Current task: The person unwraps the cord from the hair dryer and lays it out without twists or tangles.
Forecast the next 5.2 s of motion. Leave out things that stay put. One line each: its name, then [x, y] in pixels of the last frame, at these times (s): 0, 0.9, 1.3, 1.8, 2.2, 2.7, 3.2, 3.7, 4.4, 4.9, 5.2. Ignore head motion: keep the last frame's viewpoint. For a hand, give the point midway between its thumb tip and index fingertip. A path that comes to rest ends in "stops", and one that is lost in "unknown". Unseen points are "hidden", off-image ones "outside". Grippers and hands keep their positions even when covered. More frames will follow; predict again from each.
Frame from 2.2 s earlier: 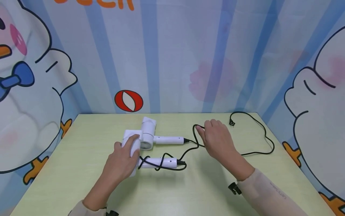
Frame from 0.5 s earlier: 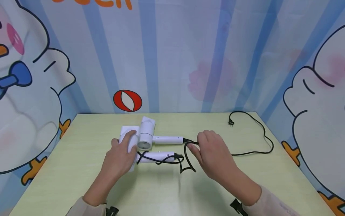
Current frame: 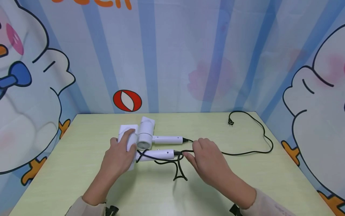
white hair dryer with black cord: [143, 155] [141, 155] [140, 155] [136, 156] [135, 156] [138, 158] [139, 159] stops
left hand: [137, 134] [135, 134] [132, 135] [128, 136] [127, 137] [131, 138] [132, 139] stops
right hand: [190, 152] [197, 155] [211, 160] [232, 164] [242, 166] [231, 166] [207, 144] [212, 140] [196, 144] [187, 159] [188, 162]

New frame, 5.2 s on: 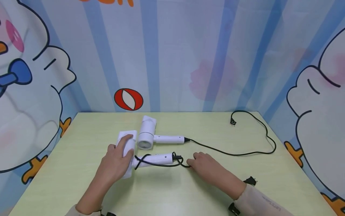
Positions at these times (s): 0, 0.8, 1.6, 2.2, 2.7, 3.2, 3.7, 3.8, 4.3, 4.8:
right hand: [189, 162] [194, 154] [200, 143] [203, 138] [203, 142] [202, 148] [200, 157] [200, 158] [197, 161] [197, 161]

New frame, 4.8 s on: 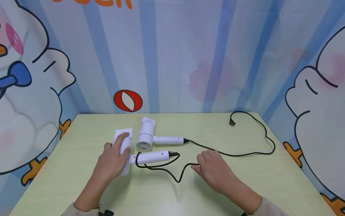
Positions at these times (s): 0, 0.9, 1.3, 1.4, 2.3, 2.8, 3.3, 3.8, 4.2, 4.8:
white hair dryer with black cord: [138, 158] [138, 161] [138, 162] [138, 163] [138, 167] [138, 167] [138, 166] [135, 164] [132, 160] [129, 161]
left hand: [131, 138] [132, 139] [132, 140] [133, 140] [133, 144] [133, 144] [133, 144] [131, 142] [127, 141] [124, 141]
right hand: [196, 162] [197, 156] [199, 149] [199, 147] [198, 142] [201, 142] [206, 144] [209, 151] [211, 158] [215, 156]

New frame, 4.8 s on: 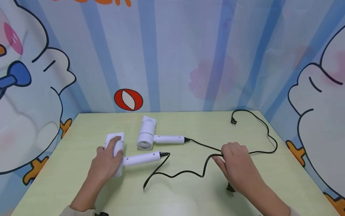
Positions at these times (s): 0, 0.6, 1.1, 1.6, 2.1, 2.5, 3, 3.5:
white hair dryer with black cord: [129, 161] [122, 161] [109, 164] [100, 166] [97, 161] [97, 159] [97, 160] hidden
left hand: [124, 140] [117, 142] [105, 144] [100, 146] [100, 142] stops
right hand: [216, 156] [235, 156] [254, 164] [264, 165] [266, 165] [267, 166] [271, 168] unknown

